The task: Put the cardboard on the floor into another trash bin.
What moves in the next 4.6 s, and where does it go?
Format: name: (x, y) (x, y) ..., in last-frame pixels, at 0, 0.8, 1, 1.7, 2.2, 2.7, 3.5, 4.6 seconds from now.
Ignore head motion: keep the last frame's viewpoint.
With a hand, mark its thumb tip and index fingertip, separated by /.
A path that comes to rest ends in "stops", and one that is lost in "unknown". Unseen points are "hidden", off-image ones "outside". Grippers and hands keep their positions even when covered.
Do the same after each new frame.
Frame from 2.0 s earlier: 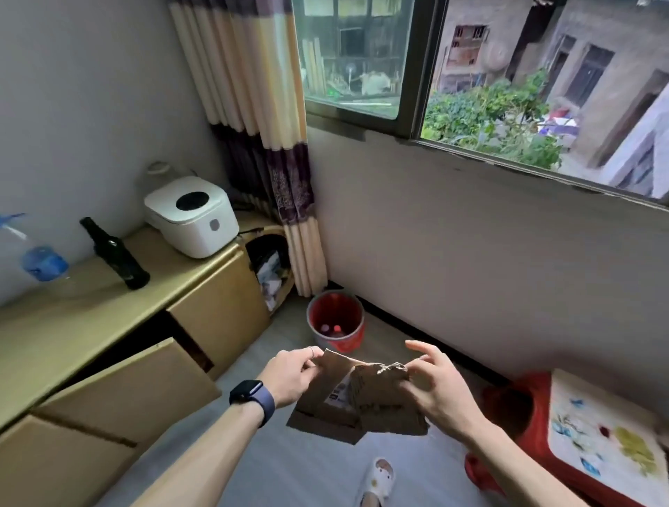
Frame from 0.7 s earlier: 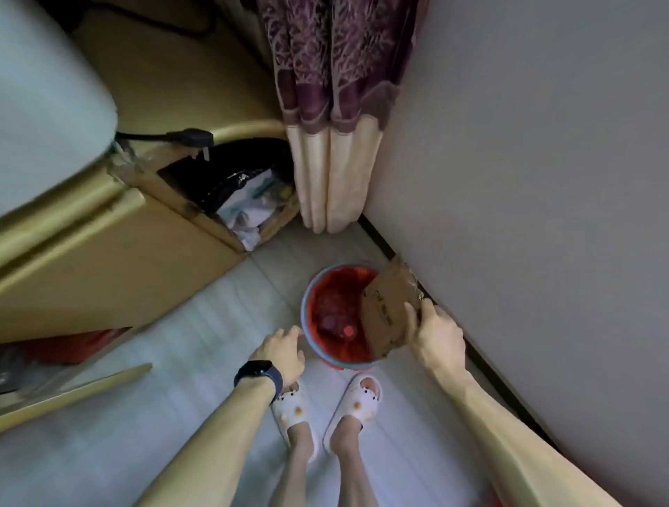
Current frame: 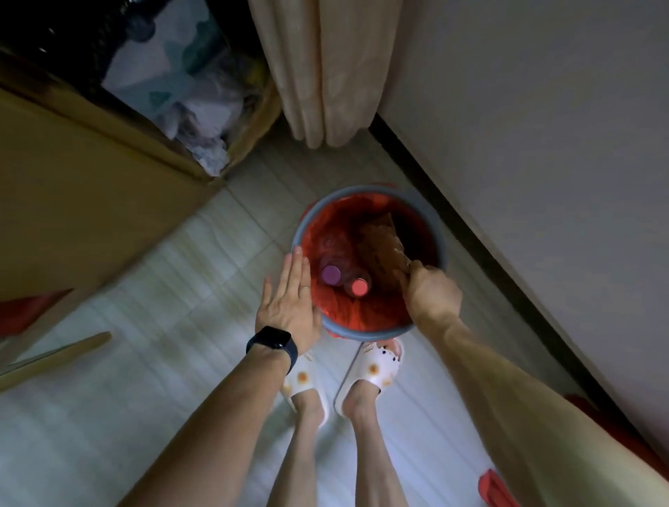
left hand: (318, 304)/(300, 255) outside/(386, 384) unknown
right hand: (402, 271)/(409, 274) outside unknown

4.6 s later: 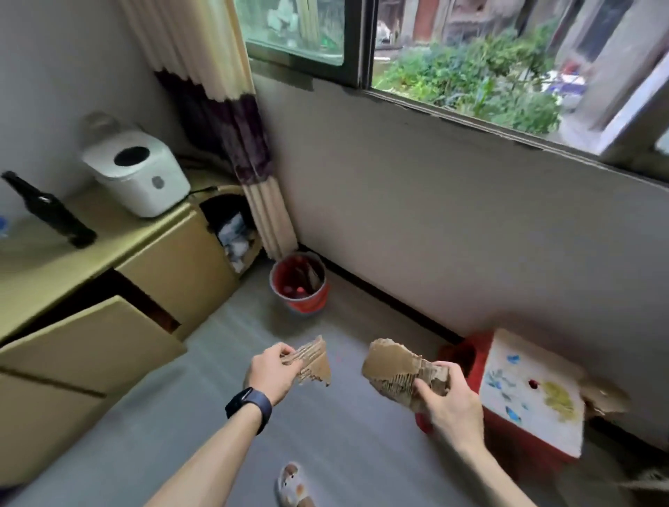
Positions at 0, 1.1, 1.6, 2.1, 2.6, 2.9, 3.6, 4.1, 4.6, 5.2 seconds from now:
tapered cardboard scrap: (311, 362) (274, 243) (288, 250) (292, 248) (313, 246) (306, 246) (307, 251) (303, 250) (302, 246) hidden
oblong cardboard scrap: (401, 373) (304, 236) (305, 242) (298, 239) (298, 239) hidden hidden hidden hidden hidden
left hand: (302, 360)/(298, 359) (274, 250)/(274, 251) (287, 255)/(287, 257) (285, 253)/(286, 255) (284, 262)/(277, 257) (279, 272)/(269, 261) (276, 270)/(273, 260) (276, 278)/(269, 263) (278, 261)/(280, 258) (325, 283)/(339, 277)
right hand: (415, 382)/(429, 373) (311, 239)/(315, 234) (309, 245)/(314, 239) (297, 265)/(302, 257) (324, 257)/(325, 257) (312, 251)/(318, 255) (324, 267)/(326, 266) (312, 265)/(316, 256) (313, 271)/(321, 267) (335, 301)/(343, 300)

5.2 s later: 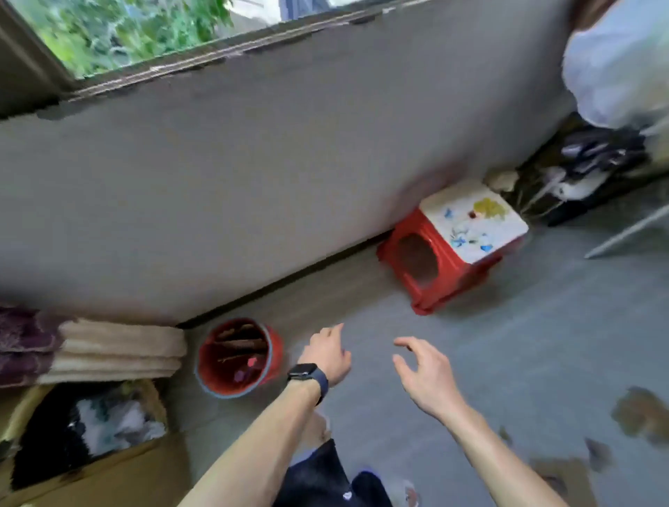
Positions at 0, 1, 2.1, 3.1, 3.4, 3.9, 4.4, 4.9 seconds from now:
small flat cardboard scrap: (505, 436) (505, 436) (526, 478) (546, 471) (450, 440) (313, 364) (242, 323) (239, 333)
small crumpled cardboard scrap: (598, 454) (598, 454) (614, 484) (587, 479) (478, 433) (323, 353) (236, 311) (229, 324)
square cardboard with purple label: (562, 482) (562, 482) (562, 482) (556, 479) (459, 439) (317, 359) (232, 319) (227, 332)
left hand: (346, 350)/(341, 325) (610, 449)/(607, 428) (536, 476)/(535, 475) (555, 475)/(548, 472) (452, 441)/(446, 436) (282, 422)/(273, 414) (247, 390)/(242, 390) (235, 359)/(228, 364)
right hand: (394, 360)/(392, 347) outside (611, 491)/(615, 492) (577, 480)/(578, 482) (478, 432)/(482, 436) (322, 351)/(324, 347) (232, 310)/(238, 306) (224, 324)/(233, 318)

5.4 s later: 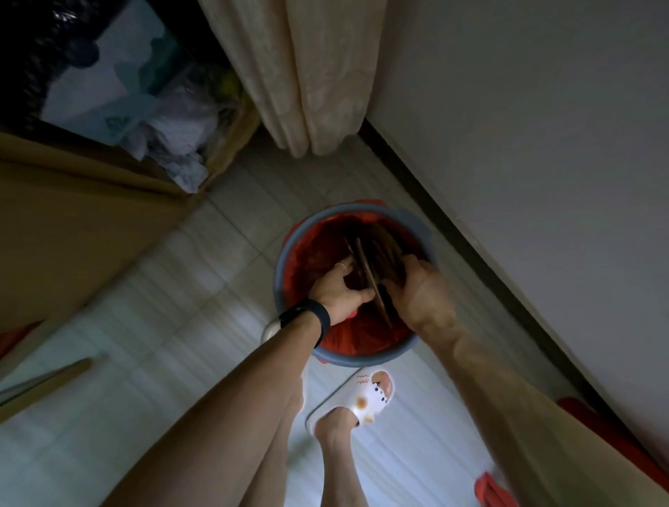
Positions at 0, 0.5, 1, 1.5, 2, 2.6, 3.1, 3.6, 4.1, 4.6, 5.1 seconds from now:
square cardboard with purple label: (386, 261) (404, 272) (404, 272) (404, 272) hidden hidden hidden hidden hidden hidden hidden
left hand: (370, 295)/(352, 259) (392, 280)/(392, 253) (370, 321)/(376, 309) unknown
right hand: (388, 279)/(399, 262) (420, 302)/(420, 296) (434, 376)/(447, 347) unknown

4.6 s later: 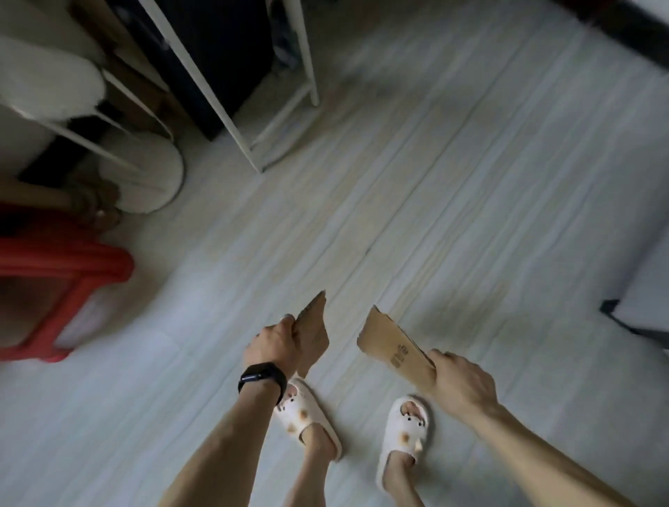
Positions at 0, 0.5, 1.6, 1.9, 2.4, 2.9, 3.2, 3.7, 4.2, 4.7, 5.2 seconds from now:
cardboard piece printed AM: (310, 333) hidden hidden hidden hidden hidden outside outside outside outside outside
torn cardboard with Chinese characters: (396, 348) hidden hidden hidden hidden hidden outside outside outside outside outside

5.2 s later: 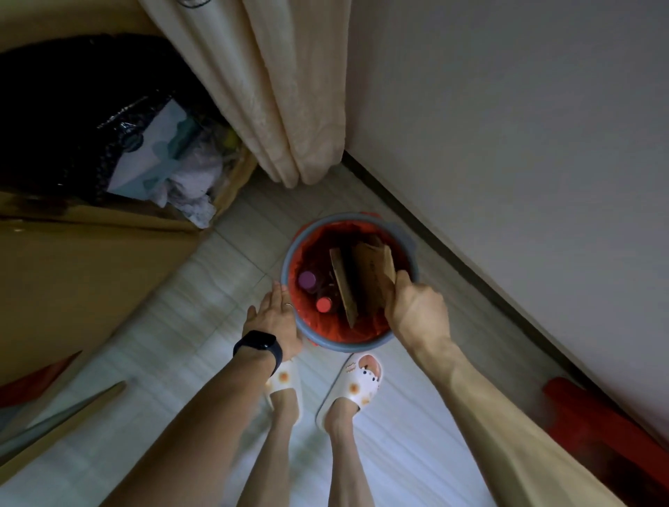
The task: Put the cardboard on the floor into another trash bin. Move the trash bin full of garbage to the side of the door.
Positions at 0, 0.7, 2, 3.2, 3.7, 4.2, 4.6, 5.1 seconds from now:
left hand: (295, 327)/(284, 282) (290, 332)/(280, 282) (311, 359)/(323, 314) outside outside outside outside unknown
right hand: (393, 288)/(396, 286) (349, 315)/(361, 306) (399, 396)/(408, 360) outside outside outside outside outside

